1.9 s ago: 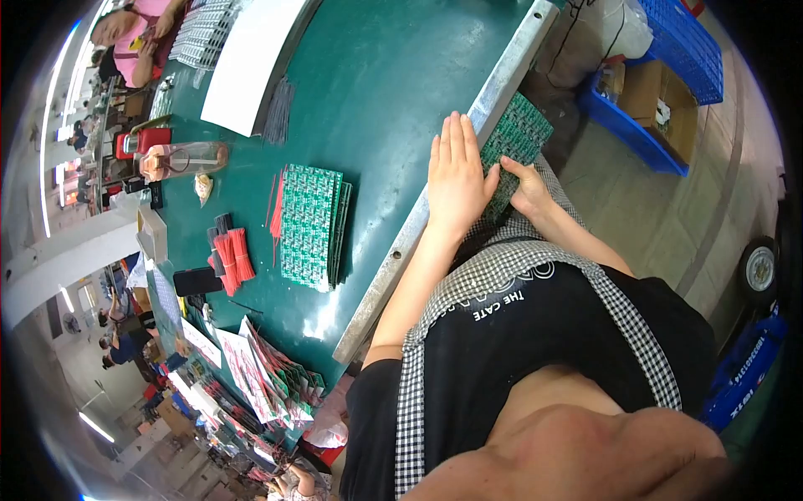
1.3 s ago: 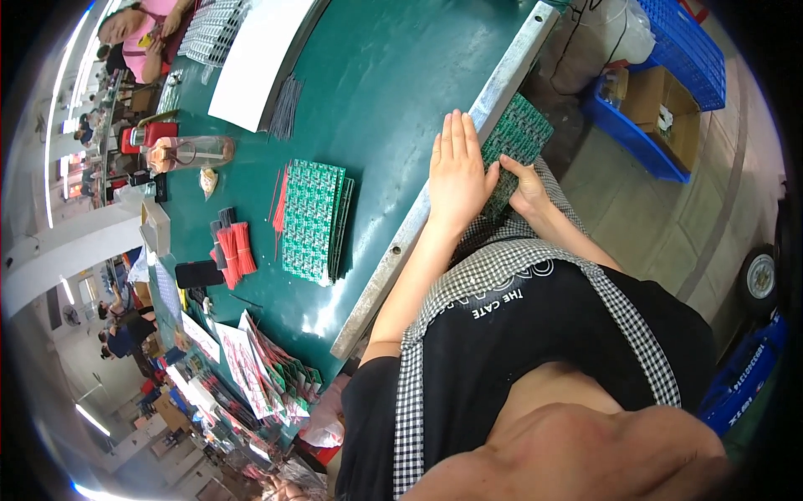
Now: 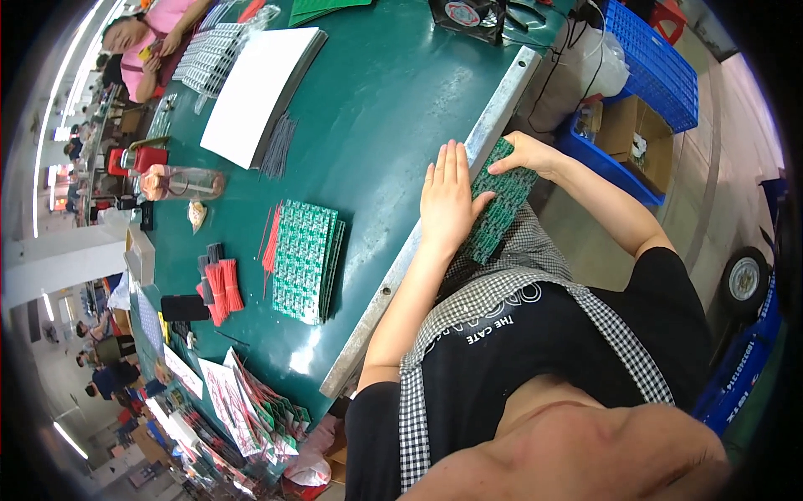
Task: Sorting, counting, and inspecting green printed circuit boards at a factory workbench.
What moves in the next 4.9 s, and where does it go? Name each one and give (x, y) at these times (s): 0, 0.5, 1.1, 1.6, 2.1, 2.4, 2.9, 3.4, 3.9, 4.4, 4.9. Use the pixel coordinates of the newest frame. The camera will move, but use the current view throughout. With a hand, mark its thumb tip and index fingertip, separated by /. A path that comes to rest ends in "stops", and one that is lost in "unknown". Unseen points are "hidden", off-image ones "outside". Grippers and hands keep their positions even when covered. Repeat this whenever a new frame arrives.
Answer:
left hand: (490, 194)/(459, 146) (487, 193)/(462, 151) (489, 199)/(460, 153) (484, 205)/(443, 159) (484, 206)/(447, 160) (488, 207)/(451, 159) (487, 210)/(451, 160) (476, 205)/(451, 156) unknown
right hand: (491, 171)/(482, 157) (494, 177)/(484, 164) (490, 186)/(483, 172) (489, 180)/(482, 171) (492, 186)/(482, 171) (497, 185)/(485, 167) (507, 183)/(512, 162) (491, 208)/(479, 202) (482, 204)/(474, 195) (479, 207)/(471, 197) (487, 207)/(482, 196)

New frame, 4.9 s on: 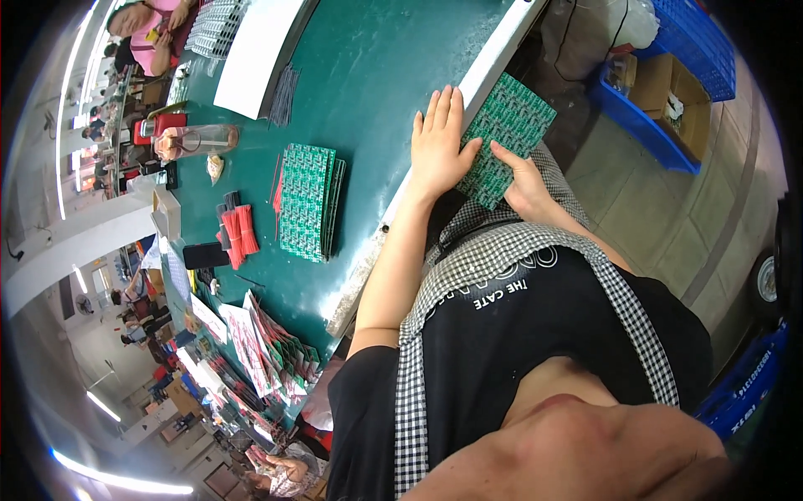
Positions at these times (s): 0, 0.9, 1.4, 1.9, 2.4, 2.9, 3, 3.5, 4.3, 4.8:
single green circuit board panel: (503, 138) (500, 137) (501, 137) (505, 140) (486, 134) (500, 138) (505, 138) (493, 137) (435, 113) (443, 102)
left hand: (475, 137)/(452, 91) (477, 142)/(462, 93) (477, 140)/(462, 90) (491, 134)/(456, 84) (475, 131)/(452, 83) (492, 132)/(471, 83) (493, 129)/(477, 89) (471, 117)/(471, 134) (394, 111)/(404, 132) (408, 118)/(418, 137)
right hand: (495, 145)/(491, 134) (494, 141)/(486, 131) (523, 86)/(533, 68) (501, 107)/(492, 89) (491, 101)/(487, 89) (509, 112)/(503, 102) (516, 110)/(515, 100) (496, 103)/(489, 87) (437, 115)/(430, 102) (448, 96)/(437, 88)

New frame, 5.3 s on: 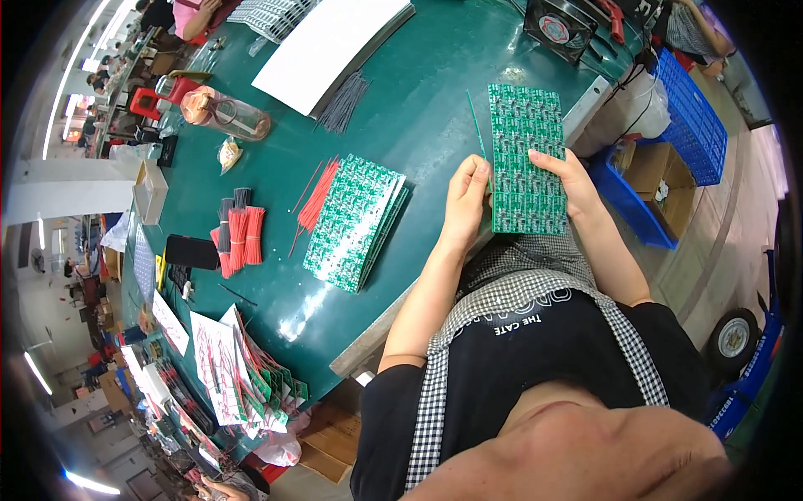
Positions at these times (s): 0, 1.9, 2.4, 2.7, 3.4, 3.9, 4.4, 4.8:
single green circuit board panel: (527, 158) (568, 174) (556, 171) (560, 173) (572, 177) (550, 167) (568, 168) (584, 168)
left hand: (484, 160)/(490, 179) (512, 192)/(504, 160) (521, 197)/(508, 161) (526, 193)/(511, 154) (525, 190)/(511, 154) (520, 192)/(510, 154) (522, 192)/(511, 156) (548, 207)/(549, 180)
right hand: (533, 153)/(521, 144) (559, 183)/(555, 171) (546, 181)/(541, 170) (549, 184)/(543, 173) (562, 182)/(558, 174) (538, 175)/(524, 161) (527, 168)/(509, 157) (563, 193)/(554, 181)

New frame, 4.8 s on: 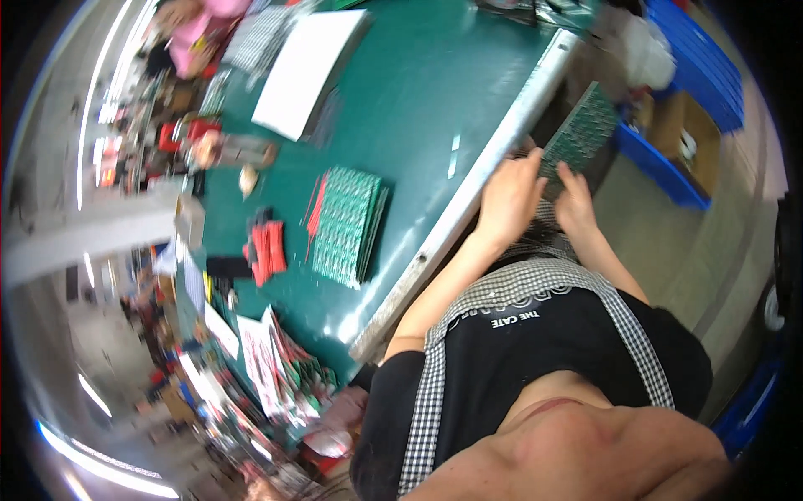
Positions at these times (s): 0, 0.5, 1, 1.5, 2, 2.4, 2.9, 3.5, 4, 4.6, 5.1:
single green circuit board panel: (577, 134) (382, 209) (382, 208) hidden hidden hidden hidden hidden hidden hidden hidden
stack of green circuit board panels: (348, 225) (348, 225) (362, 214) (382, 200) (395, 154) (388, 209) (404, 215) (414, 213) stops
left hand: (541, 182)/(536, 153) (349, 243)/(337, 229) (357, 217)/(341, 213) (374, 227)/(337, 220) (363, 160)/(380, 139) (362, 189)/(388, 150) (379, 207)/(404, 165) (383, 220)/(418, 171) unknown
right hand: (562, 165)/(552, 153) (399, 223)/(396, 219) (382, 223)/(382, 221) (382, 222)/(378, 207) (373, 159)/(370, 101) (372, 198)/(346, 159) (392, 206)/(367, 160) (410, 180)/(379, 148) (429, 155)/(408, 123) (402, 229)/(376, 161) (396, 232)/(376, 160)

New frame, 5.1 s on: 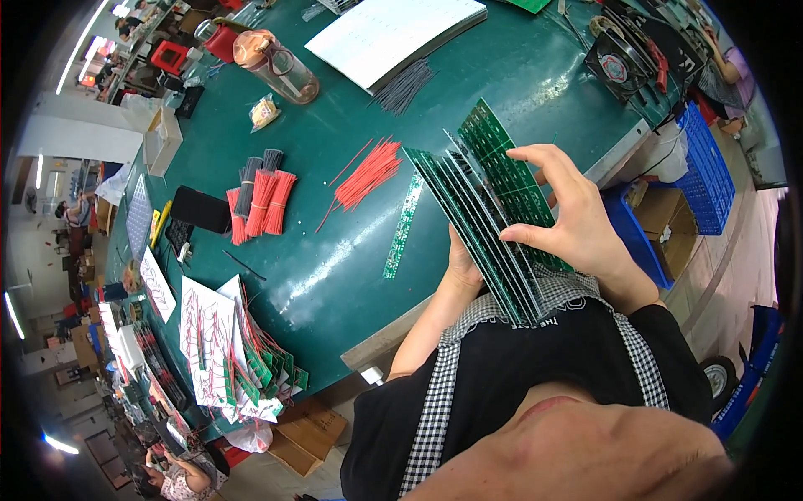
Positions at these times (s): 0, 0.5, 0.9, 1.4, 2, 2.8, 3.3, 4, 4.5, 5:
left hand: (456, 203)/(503, 175) (458, 205)/(500, 179) (457, 208)/(499, 181) (454, 213)/(499, 183) (456, 213)/(500, 184) (458, 207)/(502, 184) (471, 203)/(501, 185) (478, 206)/(503, 182) (465, 209)/(500, 182) (452, 216)/(497, 181)
right hand: (508, 233)/(518, 154) (518, 222)/(522, 151) (510, 231)/(517, 179) (523, 216)/(517, 173) (529, 203)/(521, 168) (503, 243)/(504, 197) (500, 245)/(496, 201) (522, 234)/(494, 205) (495, 251)/(491, 205) (498, 242)/(495, 203)

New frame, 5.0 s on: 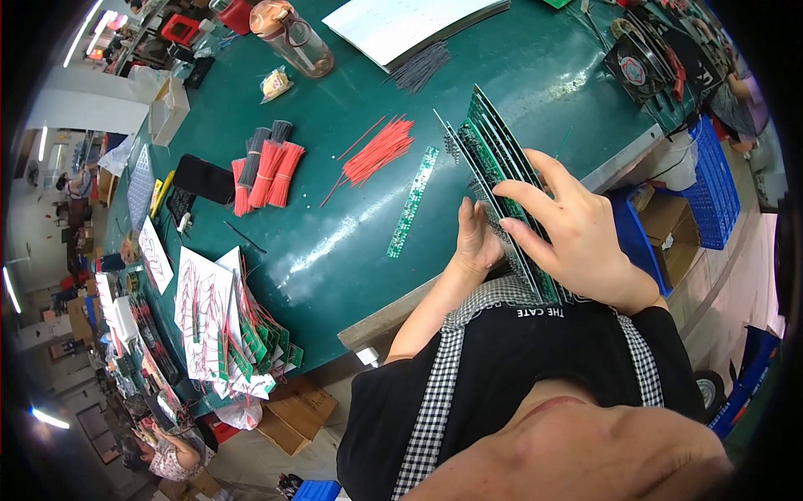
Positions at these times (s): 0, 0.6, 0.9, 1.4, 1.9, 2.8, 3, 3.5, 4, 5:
stack of green circuit board panels: (506, 200) (515, 191) (517, 183) (502, 175) (497, 169) (475, 174) (467, 178) (464, 181) (459, 180) (486, 179)
narrow green circuit board strip: (413, 202) (413, 202) (413, 202) (420, 191) (458, 182) hidden hidden hidden hidden hidden
left hand: (463, 198)/(509, 168) (502, 192)/(508, 167) (522, 185)/(506, 162) (419, 205)/(400, 197) (440, 175)/(425, 152) (459, 175)/(450, 152) (450, 177)/(444, 157) (431, 175)/(439, 167) (449, 173)/(456, 166) (474, 181)/(471, 170)
right hand: (510, 227)/(510, 187) (532, 205)/(534, 146) (530, 203)/(546, 139) (520, 178)/(511, 145) (507, 176)/(511, 136) (484, 189)/(499, 134) (482, 190)/(503, 137) (499, 182)/(512, 143) (688, 228)/(708, 226) (601, 172)/(601, 156)

